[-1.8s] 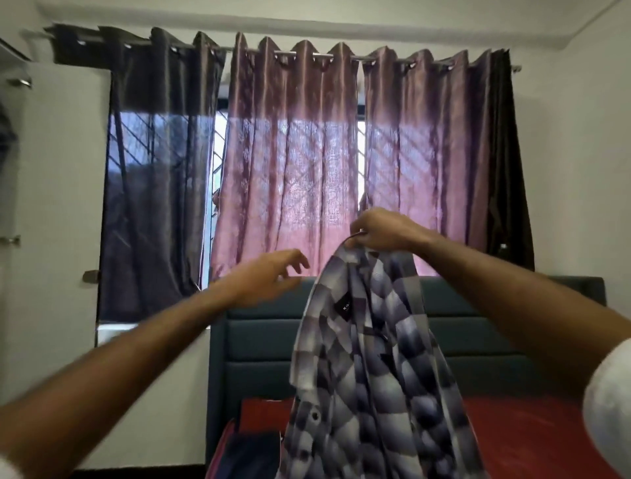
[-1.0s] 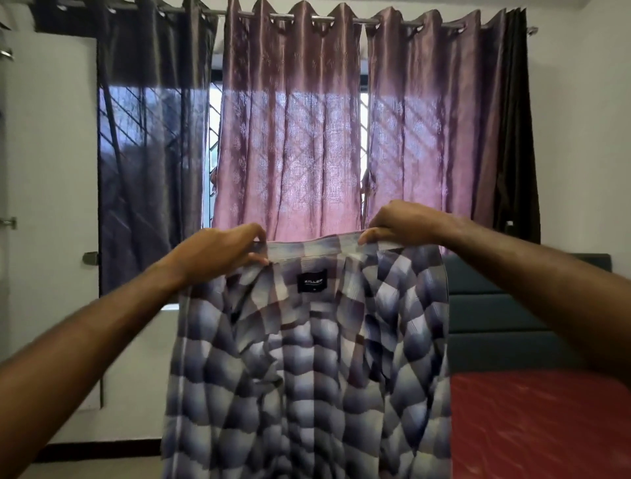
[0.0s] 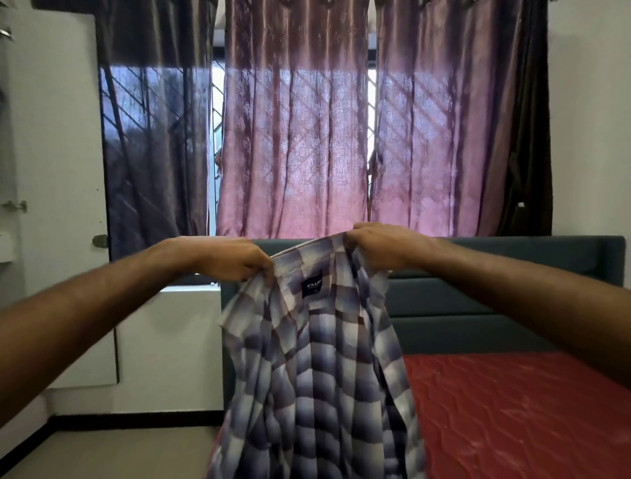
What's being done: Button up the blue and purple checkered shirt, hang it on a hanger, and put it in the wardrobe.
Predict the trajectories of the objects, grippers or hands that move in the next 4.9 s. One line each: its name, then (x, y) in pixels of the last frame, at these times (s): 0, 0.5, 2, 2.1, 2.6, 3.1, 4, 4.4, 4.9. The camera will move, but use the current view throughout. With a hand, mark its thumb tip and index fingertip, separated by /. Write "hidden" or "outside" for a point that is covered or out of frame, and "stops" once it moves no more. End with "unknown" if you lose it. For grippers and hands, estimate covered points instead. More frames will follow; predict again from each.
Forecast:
blue and purple checkered shirt: (317, 375) (292, 436) (309, 364) (310, 364) (309, 351) (325, 352) (336, 334) (338, 342) (363, 337)
left hand: (255, 273)/(270, 289) (243, 337)/(251, 343) (292, 248)/(283, 250) (296, 245)/(286, 247) (296, 243)/(296, 223) (304, 283)/(309, 272) (302, 198)/(288, 189) (304, 205)/(302, 216) (304, 238)/(322, 229)
right hand: (357, 251)/(348, 249) (379, 369)/(379, 360) (338, 259)/(324, 257) (327, 261)/(316, 252) (323, 241)/(327, 241) (349, 226)/(353, 228) (397, 190)/(385, 182) (410, 206)/(411, 206) (416, 207)/(407, 207)

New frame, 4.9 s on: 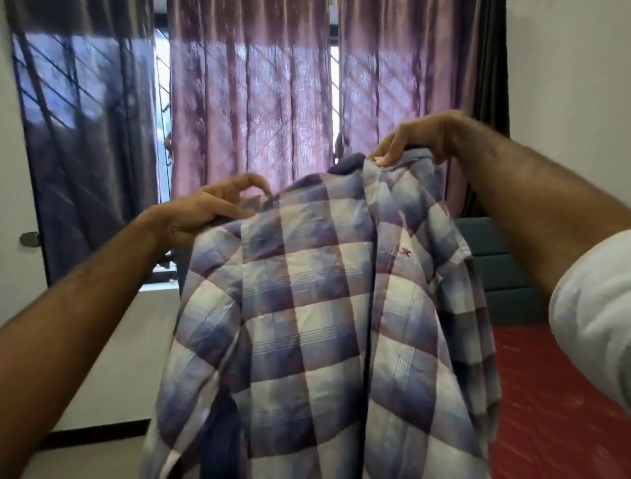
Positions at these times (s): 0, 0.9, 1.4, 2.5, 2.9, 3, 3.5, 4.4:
blue and purple checkered shirt: (325, 336) outside outside outside outside outside outside outside
left hand: (255, 228)/(274, 217) (307, 427)/(305, 415) (306, 447)/(303, 427) outside outside outside outside outside
right hand: (378, 189)/(369, 189) (343, 426)/(361, 426) (359, 417)/(362, 403) outside outside outside outside outside

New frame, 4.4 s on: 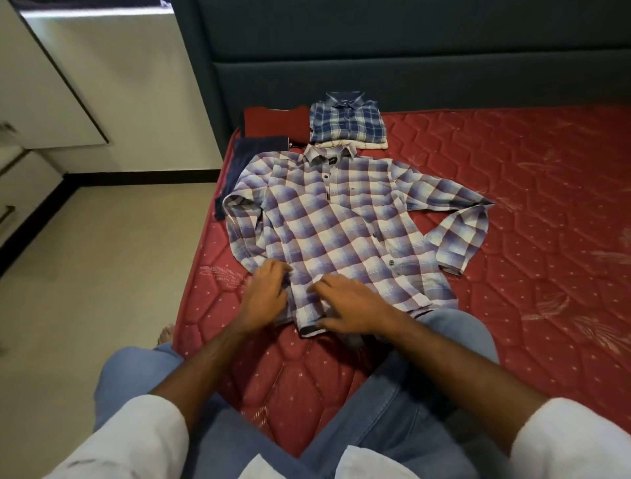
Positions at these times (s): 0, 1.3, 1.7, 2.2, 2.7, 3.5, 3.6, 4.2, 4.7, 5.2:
blue and purple checkered shirt: (340, 235) (327, 245) (332, 249) (338, 246) (332, 259) (331, 254) (330, 252) (330, 258) stops
left hand: (280, 286)/(284, 269) (234, 267)/(237, 257) (314, 347)/(312, 327) (292, 320)/(298, 317) (308, 357)/(289, 360) (352, 274)/(358, 288) (361, 289)/(357, 283) (345, 310)/(337, 301) (331, 292)/(338, 300) (334, 316)/(331, 312)
right hand: (311, 320)/(310, 294) (248, 345)/(240, 315) (349, 312)/(344, 299) (367, 295)/(362, 278) (348, 364)/(341, 360) (376, 300)/(363, 291) (385, 290)/(376, 284) (444, 304)/(450, 297) (366, 283)/(366, 277) (324, 300)/(344, 293)

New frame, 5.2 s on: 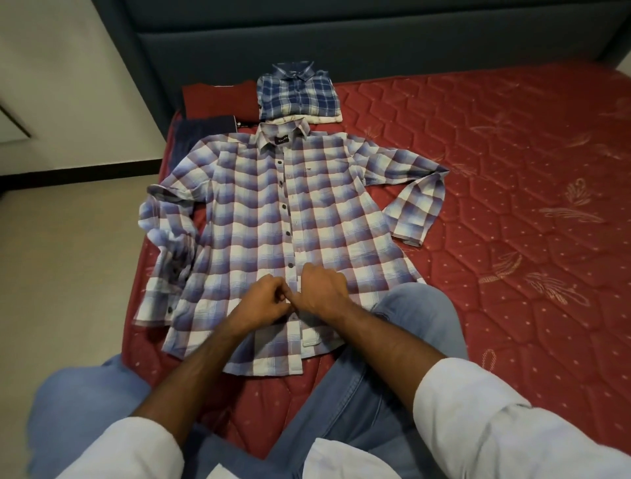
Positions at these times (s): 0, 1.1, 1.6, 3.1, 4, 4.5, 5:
left hand: (294, 303)/(291, 300) (292, 296)/(293, 293) (293, 295)/(292, 292) (296, 297)/(286, 287) (282, 257)/(288, 256) (294, 255)/(292, 255) (290, 257)/(291, 258)
right hand: (283, 288)/(304, 278) (306, 293)/(309, 290) (307, 295)/(307, 295) (297, 301)/(304, 303) (285, 258)/(298, 252) (304, 254)/(307, 259) (299, 258)/(302, 258)

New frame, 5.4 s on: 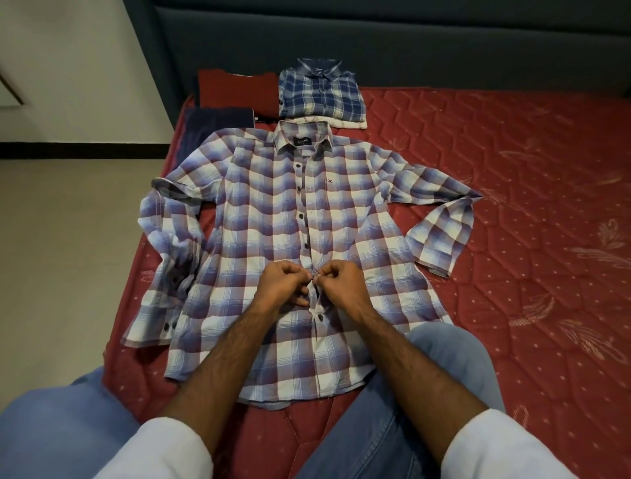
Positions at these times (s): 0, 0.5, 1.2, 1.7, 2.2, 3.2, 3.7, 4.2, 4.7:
left hand: (306, 276)/(307, 278) (304, 272)/(307, 278) (303, 278)/(299, 270) (307, 278)/(307, 272) (304, 268)/(305, 267) (300, 245)/(303, 242) (299, 244)/(303, 242) (299, 244)/(303, 237) (299, 242)/(308, 240)
right hand: (318, 276)/(316, 277) (316, 279)/(317, 281) (310, 282)/(315, 284) (322, 248)/(322, 248) (306, 243)/(316, 240) (313, 242)/(313, 246) (310, 242)/(311, 243) (312, 241)/(314, 239) (317, 239)/(319, 235)

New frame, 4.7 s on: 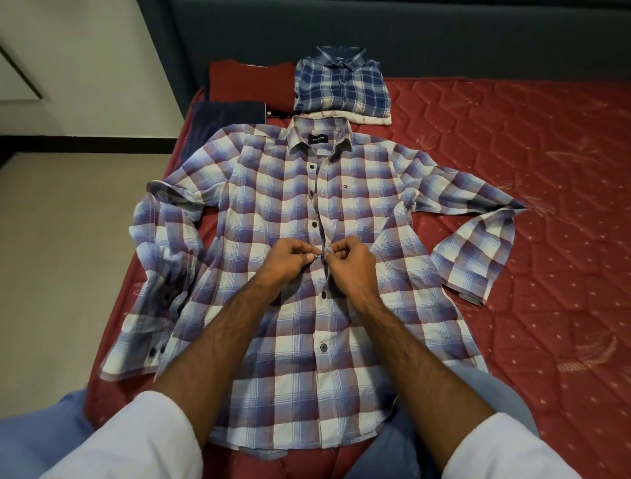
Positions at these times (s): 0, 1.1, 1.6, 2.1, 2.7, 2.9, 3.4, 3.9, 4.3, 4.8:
left hand: (308, 254)/(318, 253) (311, 254)/(313, 255) (306, 258)/(299, 246) (315, 253)/(307, 241) (308, 224)/(310, 219) (309, 224)/(310, 222) (310, 224)/(313, 221) (311, 222)/(315, 223) (315, 212)/(312, 222) (309, 217)/(307, 220)
right hand: (329, 253)/(332, 249) (314, 257)/(319, 256) (316, 258)/(318, 256) (329, 245)/(324, 245) (320, 219)/(327, 216) (330, 221)/(331, 224) (323, 222)/(324, 221) (322, 223)/(322, 222) (316, 218)/(317, 220) (314, 224)/(317, 222)

